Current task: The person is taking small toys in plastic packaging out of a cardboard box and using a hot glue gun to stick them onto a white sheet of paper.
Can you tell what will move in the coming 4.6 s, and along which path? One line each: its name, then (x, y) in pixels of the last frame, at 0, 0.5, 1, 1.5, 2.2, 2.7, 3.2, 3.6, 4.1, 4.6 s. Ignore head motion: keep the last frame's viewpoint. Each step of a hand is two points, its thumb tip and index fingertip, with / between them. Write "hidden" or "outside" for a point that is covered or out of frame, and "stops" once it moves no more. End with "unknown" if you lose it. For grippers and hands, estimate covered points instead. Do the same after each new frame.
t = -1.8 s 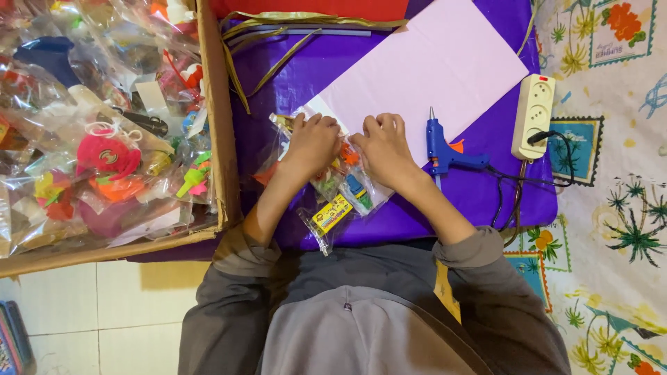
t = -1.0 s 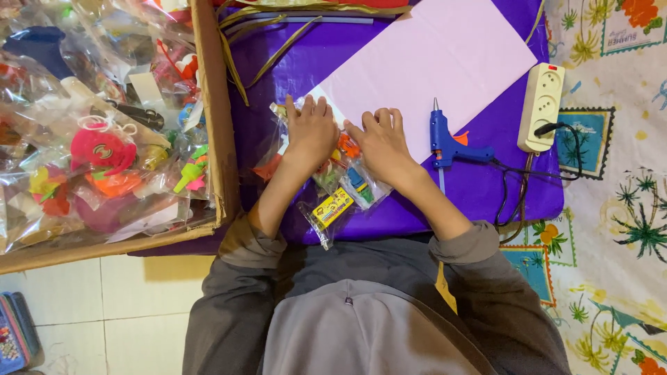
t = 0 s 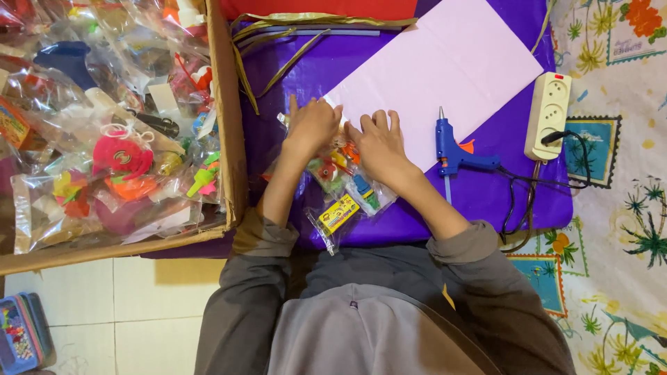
left hand: (343, 107)/(325, 108) (335, 111)/(325, 115) (326, 104)/(319, 112) (330, 104)/(321, 112) (328, 108)/(319, 110) (330, 114)/(322, 108) (335, 122)/(326, 109) (338, 120)/(326, 110) (335, 116)/(323, 110) (336, 110)/(322, 99)
right hand: (368, 144)/(351, 131) (367, 143)/(352, 134) (359, 134)/(353, 132) (364, 137)/(356, 137) (363, 138)/(351, 136) (369, 146)/(356, 142) (345, 142)/(327, 125) (350, 158)/(327, 132) (354, 165)/(331, 148) (350, 166)/(328, 120)

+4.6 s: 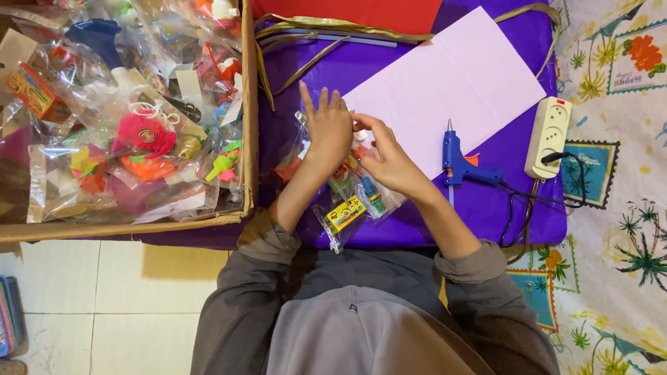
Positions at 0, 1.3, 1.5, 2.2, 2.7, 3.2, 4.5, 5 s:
green and yellow toy in a clear packet: hidden hidden hidden hidden hidden (264, 111) (375, 154) (373, 176)
left hand: (354, 112)/(340, 100) (205, 219)/(213, 205) (213, 221)/(218, 205) (220, 221)/(223, 205) (222, 219)/(222, 202) (213, 229)/(219, 208) (363, 147)/(356, 130) (381, 171)/(388, 138)
right hand: (367, 164)/(350, 118) (236, 171)/(216, 162) (221, 199)/(222, 180) (202, 184)/(176, 147) (211, 168)/(206, 167) (286, 96)/(266, 81) (392, 156)/(389, 139) (388, 190)/(386, 147)

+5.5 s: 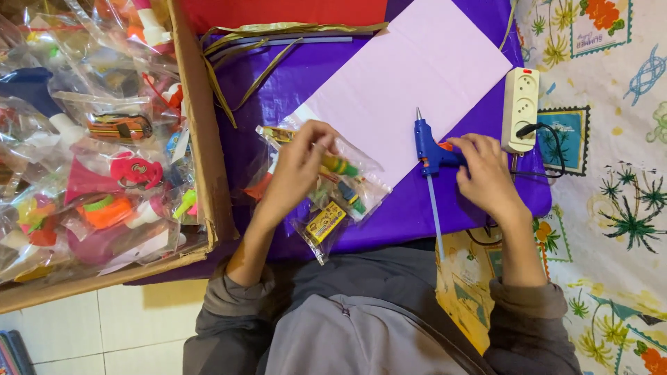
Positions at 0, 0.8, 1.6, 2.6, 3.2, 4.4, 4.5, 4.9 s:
blue hot glue gun: (431, 149) (429, 135) (354, 95) (341, 109) (341, 111) stops
green and yellow toy in a clear packet: (337, 166) (292, 158) hidden hidden hidden hidden hidden hidden
left hand: (329, 140)/(339, 136) (284, 110)/(292, 109) (312, 118)/(309, 116) (313, 120)/(309, 109) stops
right hand: (463, 171)/(451, 142) (429, 153)/(435, 129) (353, 108)/(353, 99) (341, 112)/(344, 102) (342, 113)/(345, 104) (343, 116)/(354, 111) (345, 116)/(354, 111) (349, 119)/(354, 112)

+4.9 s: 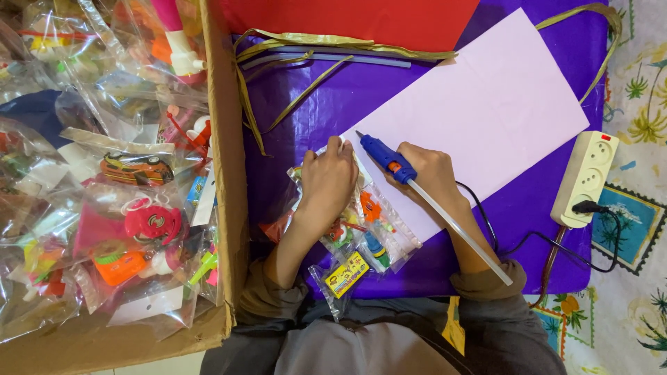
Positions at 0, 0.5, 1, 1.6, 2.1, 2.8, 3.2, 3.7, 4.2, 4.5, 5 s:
blue hot glue gun: (387, 159) (389, 159) (390, 158) (384, 138) (410, 152) (394, 198) (412, 180) (401, 181) (391, 167) stops
green and yellow toy in a clear packet: hidden hidden hidden hidden hidden hidden hidden (349, 197) (353, 189) (353, 187) (355, 183)
left hand: (351, 163)/(348, 145) (351, 164)/(348, 146) (352, 164)/(349, 146) (355, 165)/(349, 147) (354, 160)/(350, 151) (344, 169)/(346, 166) (345, 160)/(349, 152) (344, 159)/(346, 146) (341, 156)/(348, 151) stops
right hand: (392, 170)/(400, 165) (393, 170)/(402, 167) (392, 172)/(403, 171) (371, 162)/(397, 151) (391, 171)/(396, 160) (372, 207)/(376, 211) (370, 199)/(388, 192) (373, 202)/(386, 194) (380, 188)/(388, 183) stops

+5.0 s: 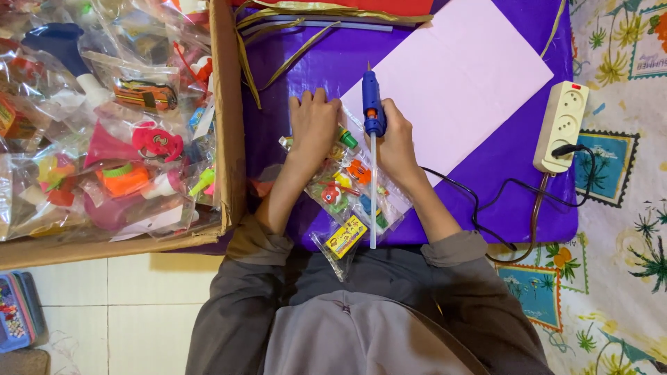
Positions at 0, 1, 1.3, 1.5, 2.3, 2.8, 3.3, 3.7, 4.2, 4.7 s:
left hand: (336, 111)/(336, 109) (331, 104)/(339, 96) (335, 117)/(339, 114) (332, 116)/(338, 114) (340, 119)/(344, 114) (339, 118)/(342, 110) (355, 125)/(347, 109) (356, 129)/(346, 111) (365, 141)/(349, 114) (361, 148)/(349, 116)

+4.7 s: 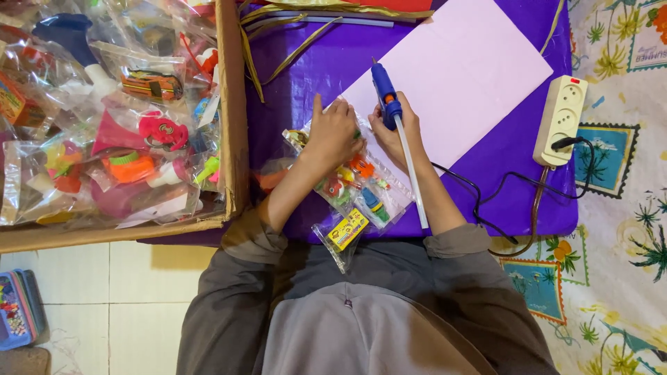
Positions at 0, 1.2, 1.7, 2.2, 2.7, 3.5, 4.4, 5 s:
blue hot glue gun: (386, 94) (428, 110) (423, 124) (395, 126) (386, 119) (381, 115) stops
green and yellow toy in a clear packet: (356, 133) (351, 112) (345, 102) (344, 99) stops
left hand: (362, 142)/(350, 111) (360, 117)/(348, 112) (353, 103)/(347, 102) (354, 100)/(346, 103) stops
right hand: (370, 115)/(378, 106) (413, 152)/(402, 121) (413, 158)/(403, 135) (383, 141)/(388, 158) (375, 139)/(380, 147) (370, 133)/(380, 148) (375, 139)/(384, 160) (377, 143)/(383, 156)

